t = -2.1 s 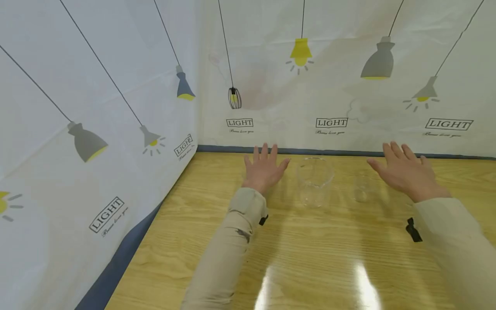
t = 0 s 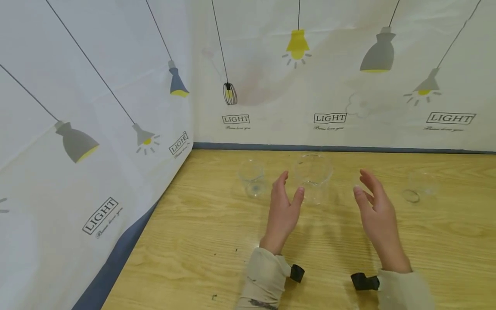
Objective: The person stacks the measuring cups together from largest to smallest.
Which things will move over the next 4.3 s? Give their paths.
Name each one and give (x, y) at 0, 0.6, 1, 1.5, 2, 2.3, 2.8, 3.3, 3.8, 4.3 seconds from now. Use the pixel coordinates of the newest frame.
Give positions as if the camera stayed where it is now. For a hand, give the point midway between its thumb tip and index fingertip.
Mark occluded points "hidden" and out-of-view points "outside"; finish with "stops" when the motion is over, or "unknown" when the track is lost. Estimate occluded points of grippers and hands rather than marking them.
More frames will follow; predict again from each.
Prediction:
right hand: (354, 178) (339, 192) (334, 192) (329, 192) (327, 190) stops

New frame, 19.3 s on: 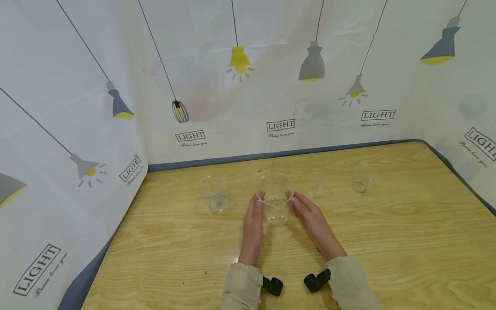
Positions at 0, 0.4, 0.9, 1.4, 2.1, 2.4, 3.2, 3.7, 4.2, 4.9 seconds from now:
large clear plastic measuring cup: (276, 197) (276, 197) (277, 198) (276, 199) (277, 200) (277, 200) (277, 202) (278, 204) (278, 205) (279, 208)

